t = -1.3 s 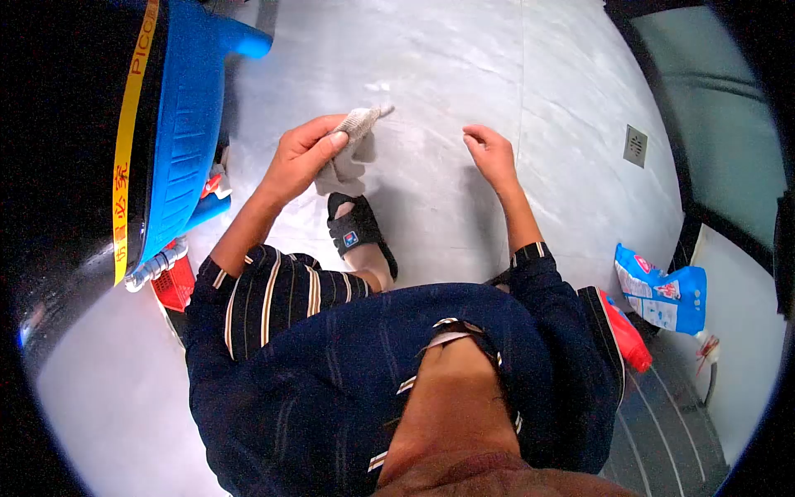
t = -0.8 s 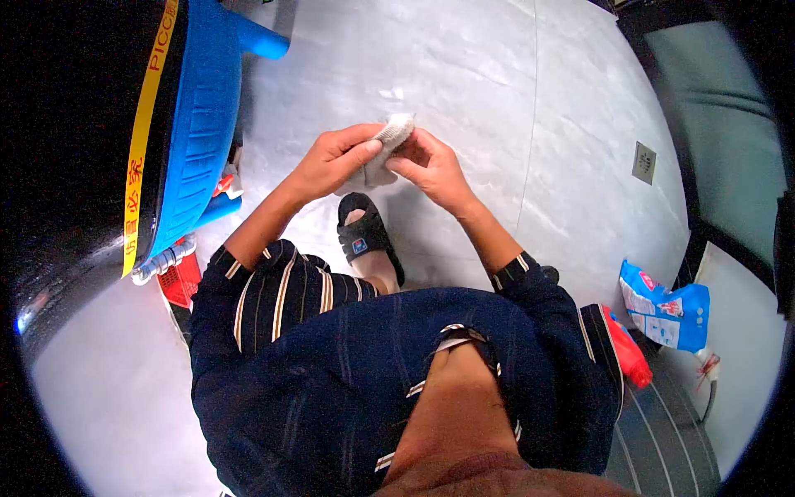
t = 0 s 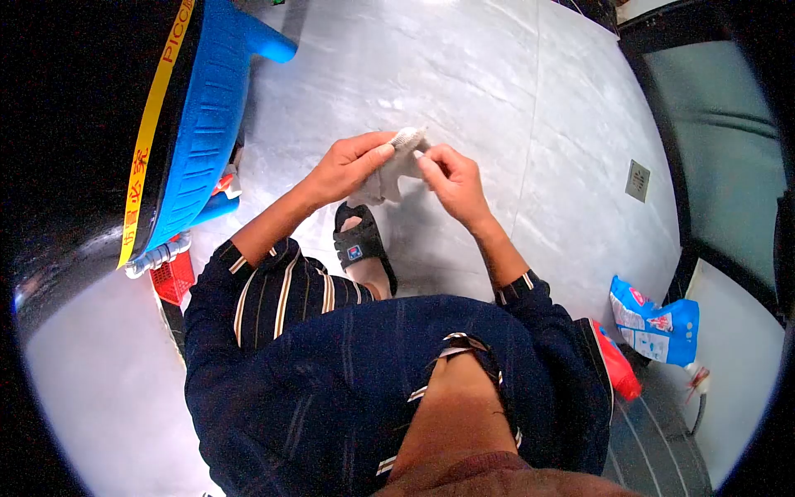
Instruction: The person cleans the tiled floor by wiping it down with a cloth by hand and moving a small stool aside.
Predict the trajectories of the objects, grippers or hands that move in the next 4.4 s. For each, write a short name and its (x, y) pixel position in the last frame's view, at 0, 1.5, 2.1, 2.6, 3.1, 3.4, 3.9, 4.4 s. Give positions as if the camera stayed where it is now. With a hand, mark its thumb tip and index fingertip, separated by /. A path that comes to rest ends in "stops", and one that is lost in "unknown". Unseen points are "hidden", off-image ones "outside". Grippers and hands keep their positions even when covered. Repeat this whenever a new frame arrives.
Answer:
grey cleaning cloth: (395, 164) (338, 115) (337, 122) (431, 122) (618, 173) (623, 246) (503, 145) (646, 234)
left hand: (390, 151)/(404, 141) (274, 84)/(307, 74) (285, 87)/(319, 80) (411, 130)/(425, 96) (362, 130)/(373, 113) (360, 154)/(369, 143) (410, 142)/(418, 133) (419, 141)/(430, 86)
right hand: (420, 163)/(423, 167) (480, 199)/(486, 205) (475, 218)/(488, 210) (463, 143)/(453, 123) (615, 171)/(615, 171) (618, 224)/(619, 231) (523, 142)/(518, 137) (645, 233)/(646, 235)

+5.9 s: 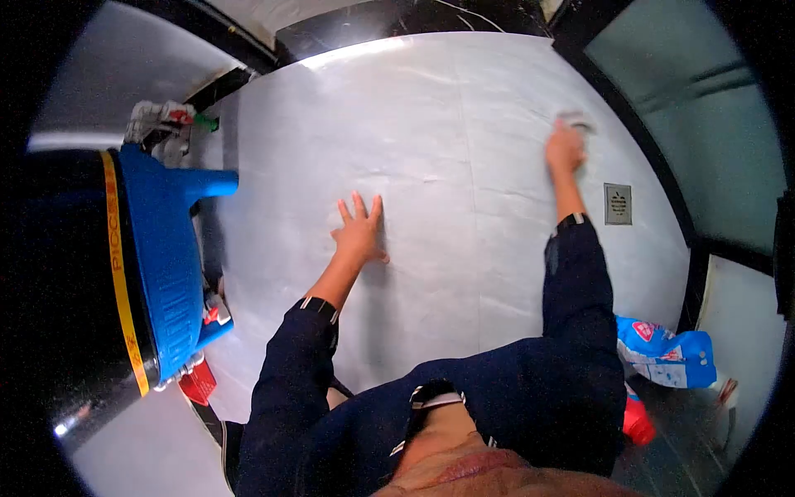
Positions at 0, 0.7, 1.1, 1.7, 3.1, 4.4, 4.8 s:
grey cleaning cloth: (574, 127) (355, 248) (282, 219) (327, 80) (211, 213) (260, 347) (315, 269)
left hand: (381, 259)/(377, 197) (360, 263)/(349, 242) (281, 220)/(277, 210) (362, 72)/(350, 66) (233, 220)/(224, 211) (270, 332)/(256, 329) (333, 283)/(324, 273)
right hand: (548, 133)/(554, 124) (365, 248)/(359, 233) (526, 186)/(541, 170) (527, 201)/(540, 177) (543, 207)/(555, 189) (560, 210)/(576, 194) (553, 204)/(568, 188)

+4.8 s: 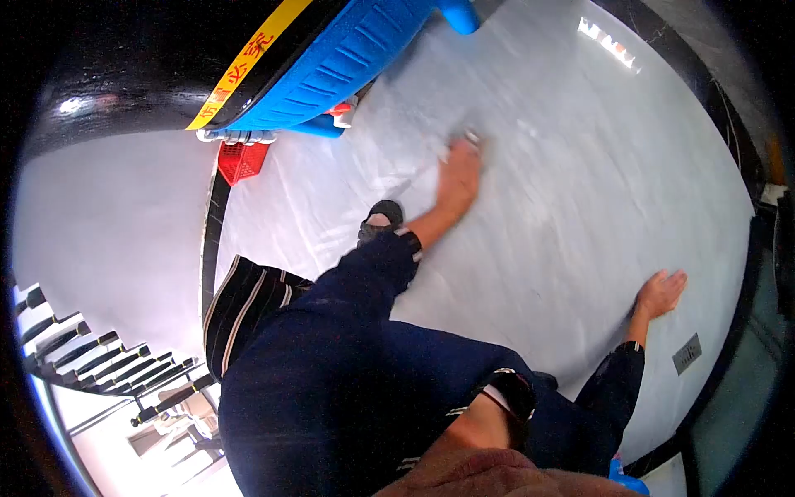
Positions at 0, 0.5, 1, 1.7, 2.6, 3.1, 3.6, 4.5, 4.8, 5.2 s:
grey cleaning cloth: (467, 140) (419, 78) (594, 214) (645, 90) (585, 229) (628, 316) (587, 220) (673, 241) (611, 178) (579, 270)
left hand: (472, 165)/(471, 151) (431, 95)/(431, 83) (583, 187)/(600, 193) (646, 97)/(655, 95) (563, 247)/(588, 224) (464, 150)/(484, 114) (448, 130)/(470, 90) (425, 165)/(456, 115) (442, 168)/(473, 118) (467, 129)/(492, 87)
right hand: (666, 270)/(682, 270) (588, 298)/(610, 286) (559, 290)/(585, 284) (586, 240)/(607, 226) (597, 236)/(576, 218) (645, 312)/(643, 312) (585, 232)/(589, 226) (659, 236)/(670, 234) (602, 191)/(605, 175) (582, 279)/(584, 268)

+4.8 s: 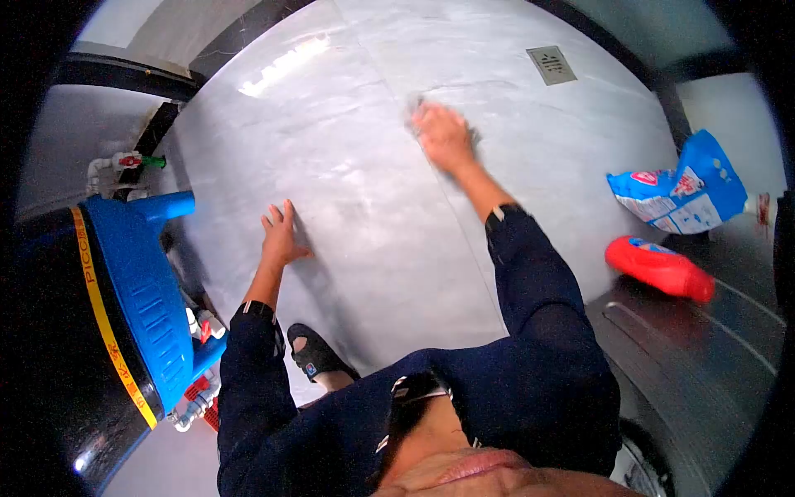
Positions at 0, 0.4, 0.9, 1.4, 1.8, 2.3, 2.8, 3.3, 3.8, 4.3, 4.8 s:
grey cleaning cloth: (424, 114) (479, 211) (579, 233) (505, 210) (524, 187) (548, 235) (504, 221) (590, 162) (431, 133) (531, 162) (528, 130)
left hand: (306, 257)/(285, 201) (294, 206)/(276, 155) (300, 210)/(281, 159) (303, 209)/(285, 159) (308, 208)/(295, 157) (307, 200)/(290, 149) (323, 207)/(311, 163) (352, 264)/(339, 211) (354, 269)/(345, 215) (456, 200)/(446, 165) (437, 262)/(438, 236)
right hand: (427, 134)/(416, 118) (489, 214)/(482, 204) (553, 232)/(572, 220) (524, 222)/(518, 207) (520, 205)/(520, 188) (550, 239)/(550, 218) (519, 221)/(513, 198) (571, 173)/(579, 153) (455, 142)/(435, 134) (545, 187)/(531, 163) (544, 158)/(527, 136)

